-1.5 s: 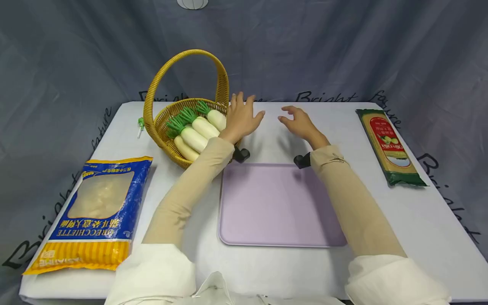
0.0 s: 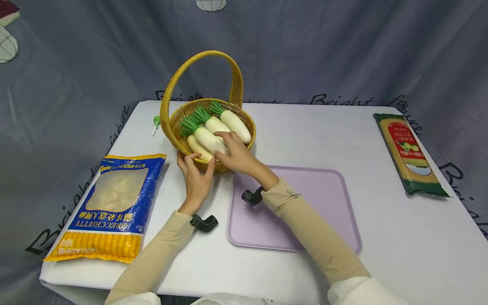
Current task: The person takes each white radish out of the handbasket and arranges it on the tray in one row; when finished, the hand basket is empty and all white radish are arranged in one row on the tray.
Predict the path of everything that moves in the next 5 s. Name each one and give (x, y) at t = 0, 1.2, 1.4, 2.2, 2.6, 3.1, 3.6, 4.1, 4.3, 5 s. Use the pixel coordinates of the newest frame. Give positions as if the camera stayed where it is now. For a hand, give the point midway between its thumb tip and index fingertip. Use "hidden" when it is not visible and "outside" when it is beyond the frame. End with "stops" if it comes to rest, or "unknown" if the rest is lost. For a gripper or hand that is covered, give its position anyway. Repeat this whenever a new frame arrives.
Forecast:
white radish with green leaves: (210, 141) (210, 141) (210, 141) (210, 140) (211, 141) (215, 135) (226, 134) (261, 161) (270, 178) (245, 206)
right hand: (217, 143) (220, 140) (217, 142) (215, 143) (215, 140) (224, 129) (239, 128) (274, 163) (281, 180) (250, 210)

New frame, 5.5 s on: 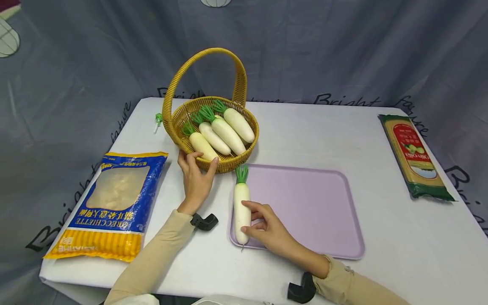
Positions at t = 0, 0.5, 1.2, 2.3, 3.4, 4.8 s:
white radish with green leaves: (242, 211) (241, 212) (259, 210) stops
right hand: (247, 217) (252, 209) (262, 155) (237, 130) (229, 139) (226, 137)

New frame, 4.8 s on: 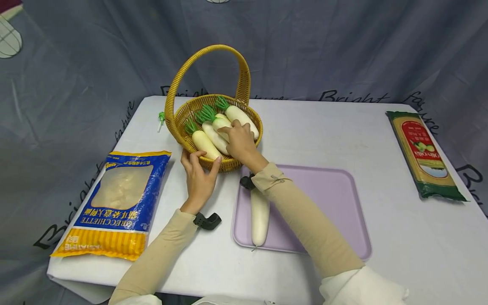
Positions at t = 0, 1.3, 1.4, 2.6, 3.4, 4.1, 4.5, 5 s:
white radish with green leaves: (225, 130) (227, 133) (228, 132) (283, 142) (288, 206) (272, 211) (276, 212) (278, 212)
right hand: (229, 136) (228, 126) (230, 125) (294, 135) (298, 201) (284, 208) (291, 201) (300, 179)

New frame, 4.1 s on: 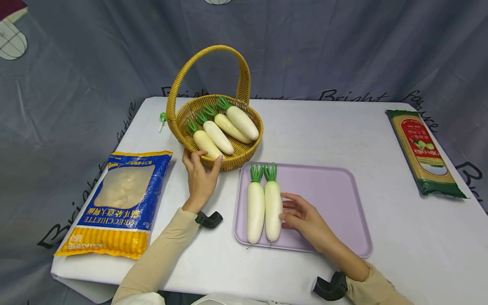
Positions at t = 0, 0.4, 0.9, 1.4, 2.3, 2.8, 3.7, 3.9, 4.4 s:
right hand: (284, 206) (291, 199) (300, 177) (279, 145) (254, 110) (244, 113) stops

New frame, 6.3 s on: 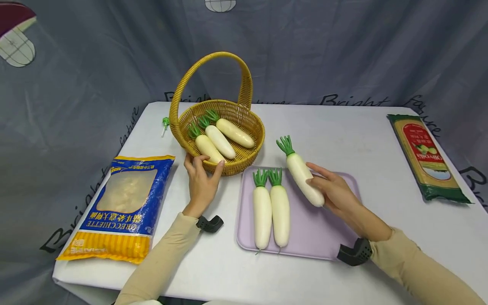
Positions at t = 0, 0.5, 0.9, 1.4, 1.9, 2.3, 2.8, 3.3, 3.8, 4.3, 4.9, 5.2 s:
white radish with green leaves: (303, 178) (309, 210) (295, 213) (289, 212) (290, 225) stops
right hand: (311, 171) (315, 203) (305, 209) (303, 204) (293, 184) (265, 161) (246, 129) (247, 117) (241, 130) (241, 133) (237, 132) (234, 131)

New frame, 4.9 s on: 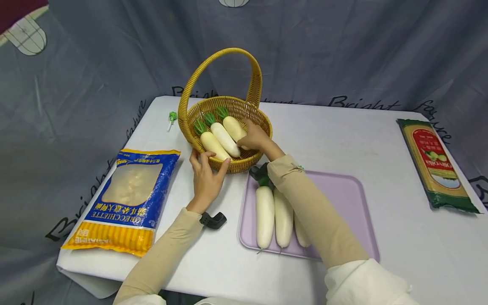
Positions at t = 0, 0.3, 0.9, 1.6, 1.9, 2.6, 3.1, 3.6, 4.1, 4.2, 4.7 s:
yellowish radish with green leaves: (236, 130) (235, 131) (233, 131) (235, 127) (255, 127) (327, 192) (321, 215) (315, 218) stops
right hand: (244, 131) (242, 129) (239, 128) (244, 124) (264, 126) (340, 193) (331, 217) (328, 214) (327, 189) (320, 182) (278, 146)

